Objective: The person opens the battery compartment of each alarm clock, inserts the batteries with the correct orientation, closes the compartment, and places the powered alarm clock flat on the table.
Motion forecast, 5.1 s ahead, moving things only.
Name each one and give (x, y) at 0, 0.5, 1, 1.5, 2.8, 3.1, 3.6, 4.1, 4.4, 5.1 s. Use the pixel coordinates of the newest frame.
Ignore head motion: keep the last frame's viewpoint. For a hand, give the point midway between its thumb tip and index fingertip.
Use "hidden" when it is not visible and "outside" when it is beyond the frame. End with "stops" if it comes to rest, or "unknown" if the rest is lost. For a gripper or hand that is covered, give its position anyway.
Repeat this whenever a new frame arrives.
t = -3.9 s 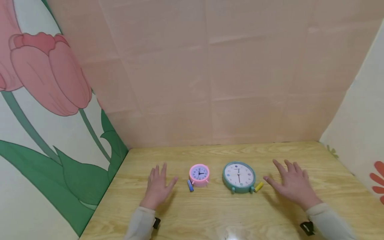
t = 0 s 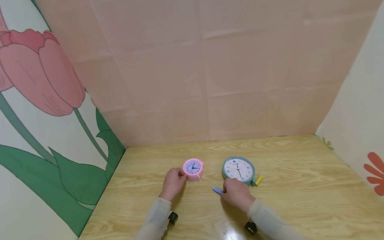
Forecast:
small pink alarm clock: (193, 169) (193, 172) (197, 177) (199, 177) (203, 177) (202, 178) (199, 179) (199, 181) stops
left hand: (194, 177) (195, 184) (199, 180) (205, 182) (208, 186) (204, 182) (202, 173) (199, 180) (200, 181) (201, 186)
right hand: (230, 196) (232, 194) (220, 182) (215, 184) (213, 184) (210, 183) (205, 191) (205, 190) stops

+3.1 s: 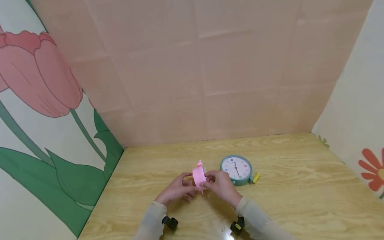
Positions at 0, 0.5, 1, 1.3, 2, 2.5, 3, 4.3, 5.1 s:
white battery cover: hidden hidden (194, 187) (196, 187) (196, 189) (195, 189) (195, 189) (197, 186) (209, 208)
left hand: (202, 181) (200, 172) (197, 179) (198, 180) (199, 184) (199, 186) (199, 187) (200, 184) (198, 176)
right hand: (208, 182) (203, 190) (203, 189) (207, 188) (206, 188) (209, 191) (205, 193) (209, 191) (221, 209)

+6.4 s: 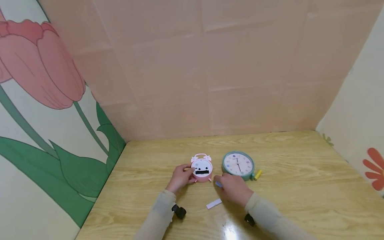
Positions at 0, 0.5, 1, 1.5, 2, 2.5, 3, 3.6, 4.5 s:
blue battery: (219, 184) (217, 182) (211, 171) (206, 168) (203, 171) (202, 174) stops
right hand: (227, 187) (225, 186) (217, 172) (211, 170) (209, 173) (207, 176) (206, 180) (210, 182) (212, 178)

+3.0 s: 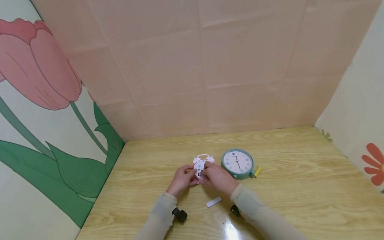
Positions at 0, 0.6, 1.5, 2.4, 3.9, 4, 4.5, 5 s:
white battery cover: (214, 201) (214, 201) (214, 201) (211, 203) (209, 196) (209, 195) (203, 173) (201, 173)
right hand: (206, 178) (210, 180) (212, 176) (219, 203) (222, 197) (221, 195) (216, 177) (214, 176)

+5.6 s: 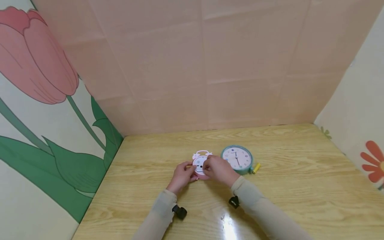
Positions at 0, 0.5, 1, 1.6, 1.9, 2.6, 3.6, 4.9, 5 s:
left hand: (203, 165) (204, 166) (204, 166) (204, 166) (205, 166) (202, 165) (203, 167) (205, 172) (205, 173)
right hand: (212, 171) (211, 171) (212, 171) (212, 169) (212, 169) (219, 164) (216, 170) (210, 162) (210, 163)

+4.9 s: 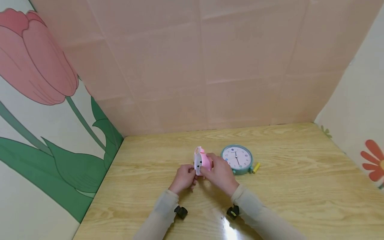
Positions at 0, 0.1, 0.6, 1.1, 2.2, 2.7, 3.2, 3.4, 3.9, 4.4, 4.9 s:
small pink alarm clock: (202, 161) (202, 161) (200, 162) (201, 162) (198, 163) (196, 163) (195, 160) (195, 159) stops
left hand: (205, 172) (205, 172) (200, 166) (205, 160) (196, 160) stops
right hand: (210, 162) (210, 162) (207, 164) (207, 164) (213, 164) (213, 163) (213, 164) (212, 164) (210, 164) (217, 163) (246, 154)

